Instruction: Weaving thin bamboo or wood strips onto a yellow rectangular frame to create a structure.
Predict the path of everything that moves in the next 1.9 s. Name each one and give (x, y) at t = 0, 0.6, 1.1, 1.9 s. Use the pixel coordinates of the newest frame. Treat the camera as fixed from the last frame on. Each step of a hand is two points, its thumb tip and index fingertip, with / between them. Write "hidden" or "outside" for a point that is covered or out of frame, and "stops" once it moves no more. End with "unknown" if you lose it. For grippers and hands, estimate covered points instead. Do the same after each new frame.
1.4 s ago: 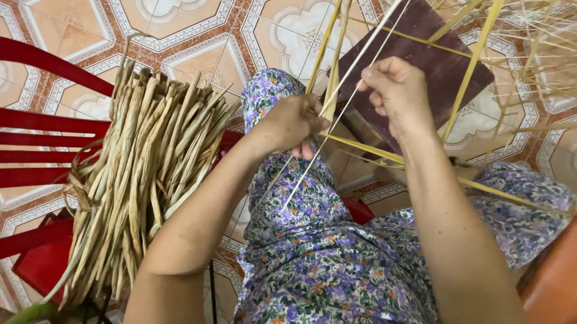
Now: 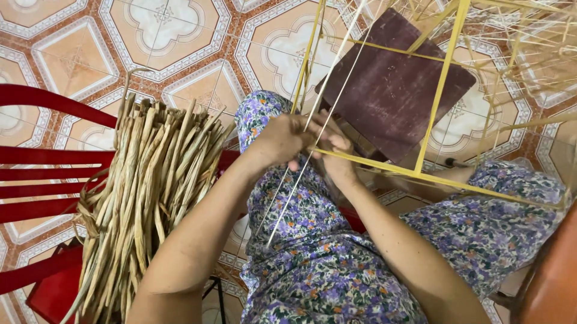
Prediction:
dried tan fiber strip: hidden (359, 186) (383, 100) (383, 180)
left hand: (313, 136)/(322, 134) (320, 148)/(319, 141) (320, 145)/(317, 151) (323, 150)/(326, 120)
right hand: (316, 139)/(310, 125) (350, 160)/(339, 166) (336, 163)/(344, 134) (375, 148)/(354, 142)

